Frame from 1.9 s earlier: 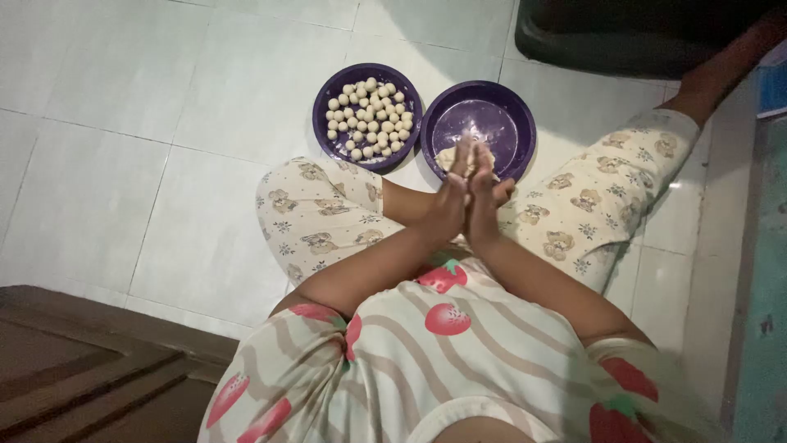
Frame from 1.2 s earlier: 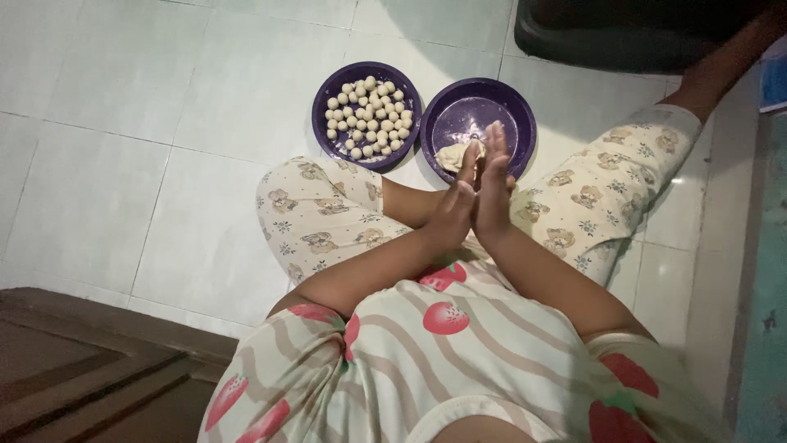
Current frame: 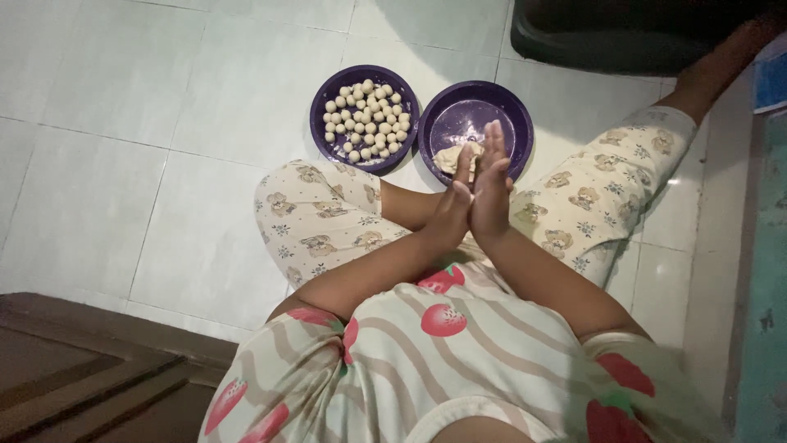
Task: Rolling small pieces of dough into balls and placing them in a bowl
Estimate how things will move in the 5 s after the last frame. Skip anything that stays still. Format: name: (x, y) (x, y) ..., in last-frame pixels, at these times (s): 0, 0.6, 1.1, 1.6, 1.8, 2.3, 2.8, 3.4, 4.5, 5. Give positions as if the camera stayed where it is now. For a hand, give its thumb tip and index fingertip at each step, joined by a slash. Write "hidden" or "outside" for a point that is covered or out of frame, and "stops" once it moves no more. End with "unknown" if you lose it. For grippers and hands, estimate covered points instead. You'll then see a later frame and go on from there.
left hand: (449, 175)/(456, 140) (442, 168)/(455, 129) (443, 168)/(452, 133) (445, 175)/(453, 138) (436, 174)/(448, 132) (439, 171)/(447, 129) (447, 173)/(453, 136) (444, 176)/(455, 134) (434, 164)/(438, 129) (446, 176)/(449, 141)
right hand: (503, 162)/(497, 126) (473, 170)/(483, 136) (447, 174)/(471, 140) (490, 184)/(482, 136) (491, 172)/(482, 139) (491, 170)/(484, 136) (492, 162)/(487, 128) (506, 177)/(481, 135) (510, 173)/(460, 143) (500, 172)/(478, 131)

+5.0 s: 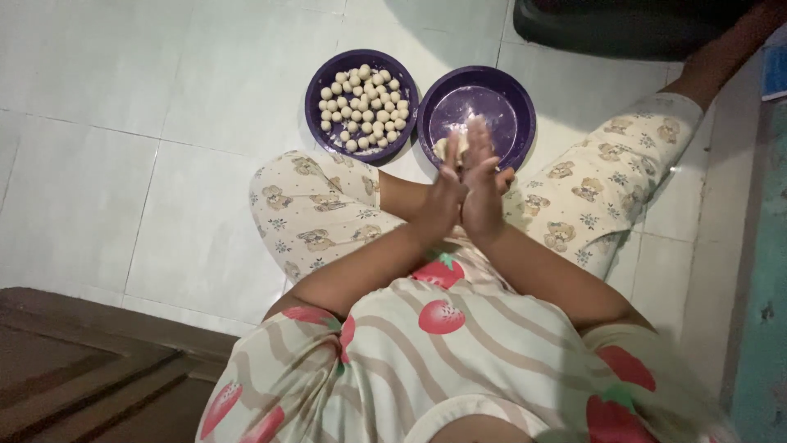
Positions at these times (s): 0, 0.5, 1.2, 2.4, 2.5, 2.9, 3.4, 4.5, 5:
left hand: (445, 169)/(448, 133) (449, 171)/(457, 133) (452, 165)/(455, 129) (452, 157)/(461, 127) (451, 160)/(460, 128) (452, 151)/(460, 122) (443, 125)/(460, 95) (437, 121)/(443, 101) (435, 119)/(448, 106)
right hand: (501, 164)/(478, 121) (506, 157)/(492, 109) (499, 155)/(485, 115) (513, 157)/(486, 115) (501, 141)/(486, 110) (503, 131)/(488, 99) (475, 119)/(470, 100) (482, 91)/(471, 67) (481, 98)/(469, 75)

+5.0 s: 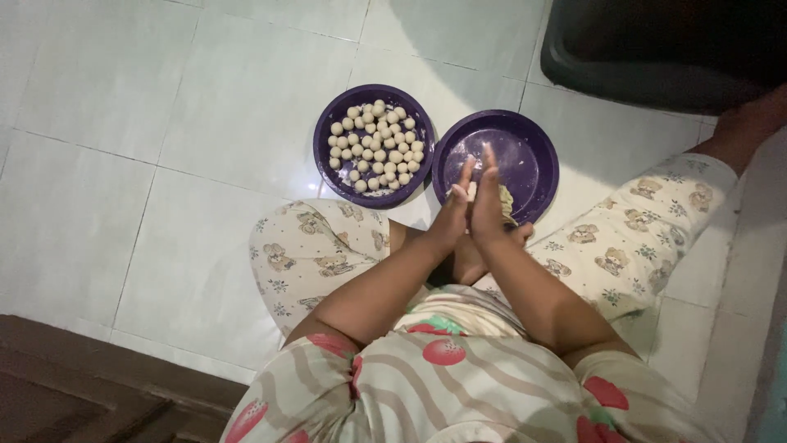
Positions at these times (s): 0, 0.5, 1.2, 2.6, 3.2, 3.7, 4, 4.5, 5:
left hand: (455, 178)/(469, 159) (446, 178)/(459, 157) (468, 187)/(472, 170) (471, 174)/(472, 167) (474, 180)/(475, 167) (468, 173)/(474, 173) (475, 180)/(477, 179) (471, 177)/(477, 172) (472, 179)/(480, 169)
right hand: (511, 171)/(496, 136) (504, 185)/(489, 148) (475, 180)/(480, 157) (468, 198)/(475, 179) (464, 200)/(476, 177) (461, 199)/(481, 168) (464, 199)/(479, 175) (465, 201)/(476, 169) (468, 194)/(478, 175)

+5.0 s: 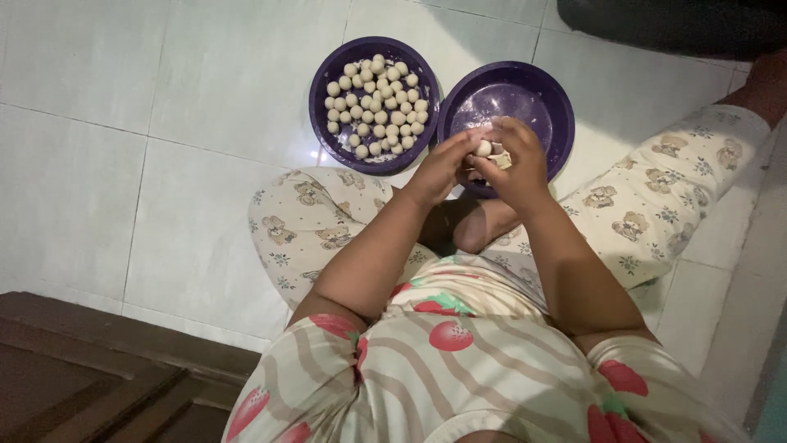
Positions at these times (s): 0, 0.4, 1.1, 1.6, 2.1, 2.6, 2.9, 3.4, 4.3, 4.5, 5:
small dough ball: (483, 148) (511, 133) hidden hidden hidden hidden hidden hidden hidden hidden hidden
large lump of dough: (496, 160) (496, 160) (496, 160) (496, 160) (494, 164) (500, 161) (505, 156) (486, 146) (503, 152) stops
left hand: (478, 143)/(486, 131) (461, 138)/(467, 137) (462, 150)/(462, 148) (464, 158)/(463, 145) (487, 186)/(492, 167) (487, 181)/(485, 151) (485, 170)/(482, 142) (481, 149)/(470, 136) (498, 139)/(493, 142) (492, 140)/(476, 144) (476, 123)/(468, 126)
right hand: (474, 159)/(484, 138) (498, 141)/(510, 123) (437, 135)/(441, 114) (534, 149)/(534, 143) (495, 172)/(515, 155) (505, 156)/(511, 143) (504, 145)/(505, 134) (517, 146)/(517, 143) (502, 144)/(508, 126) (490, 144)/(504, 141) (501, 129)/(509, 132)

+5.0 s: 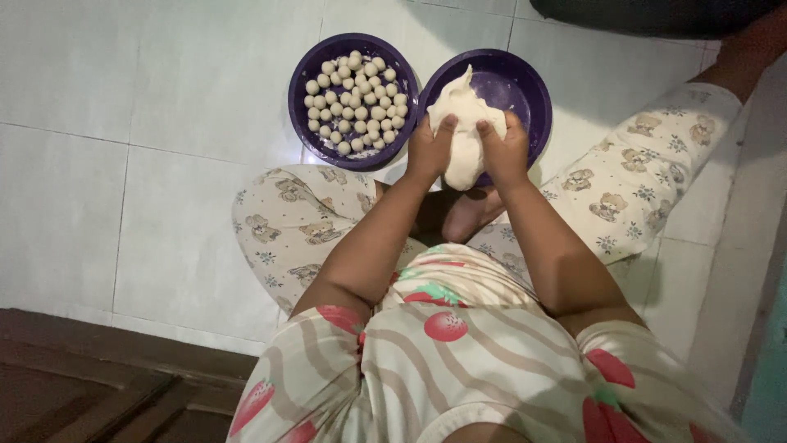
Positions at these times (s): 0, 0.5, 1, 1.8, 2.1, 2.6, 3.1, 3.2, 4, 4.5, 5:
large lump of dough: (466, 129) (469, 129) (475, 126) (452, 140) (443, 136) (449, 151) (487, 126) (491, 127) (468, 144) (478, 148) (474, 136)
left hand: (453, 111)/(446, 115) (436, 108)/(452, 110) (434, 108)/(437, 110) (432, 124)/(450, 144) (409, 103)/(419, 113) (422, 106)/(451, 110) (450, 119)/(454, 122) (450, 124)/(457, 124) (451, 115)/(456, 125) (488, 154)/(476, 137) (484, 158)/(463, 120)
right hand: (479, 116)/(487, 119) (506, 124)/(504, 105) (478, 122)/(492, 122) (443, 155)/(464, 143) (436, 159)/(453, 149) (502, 122)/(455, 144) (519, 105)/(521, 114) (513, 117)/(519, 115) (472, 140)/(486, 130) (501, 144)/(505, 119) (474, 147)/(489, 127)

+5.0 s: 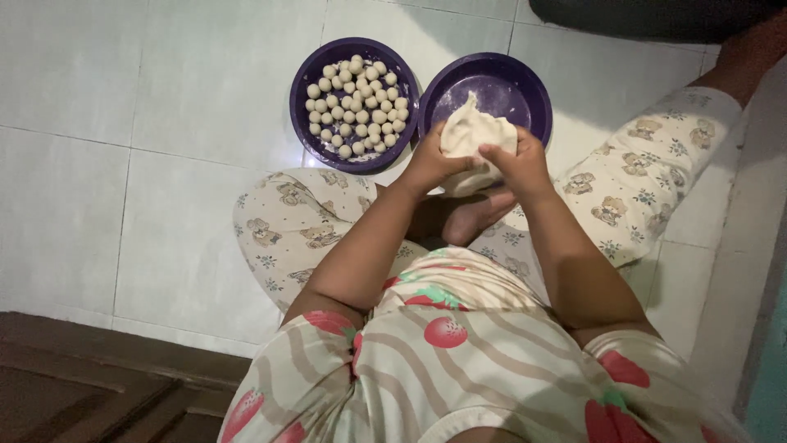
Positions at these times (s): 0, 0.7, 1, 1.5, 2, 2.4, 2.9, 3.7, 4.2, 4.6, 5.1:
large lump of dough: (475, 143) (466, 139) (471, 139) (474, 147) (478, 150) (469, 148) (474, 147) (467, 147) (482, 156) (470, 164) (469, 159)
left hand: (484, 164)/(463, 127) (470, 131)/(447, 112) (480, 149)/(444, 109) (467, 143)/(453, 122) (482, 169)/(467, 129) (479, 157)/(463, 135) (478, 151)/(461, 138) (471, 150)/(466, 149) (475, 157)/(474, 153) (478, 183)/(470, 153) (472, 172)/(467, 162)
right hand: (475, 153)/(490, 133) (473, 160)/(484, 134) (482, 157)/(490, 135) (488, 152)/(495, 133) (493, 137)/(495, 130) (475, 159)/(484, 131) (470, 166)/(485, 133) (475, 155)/(493, 107) (488, 143)/(489, 132) (473, 158)/(475, 145) (479, 156)/(474, 136)

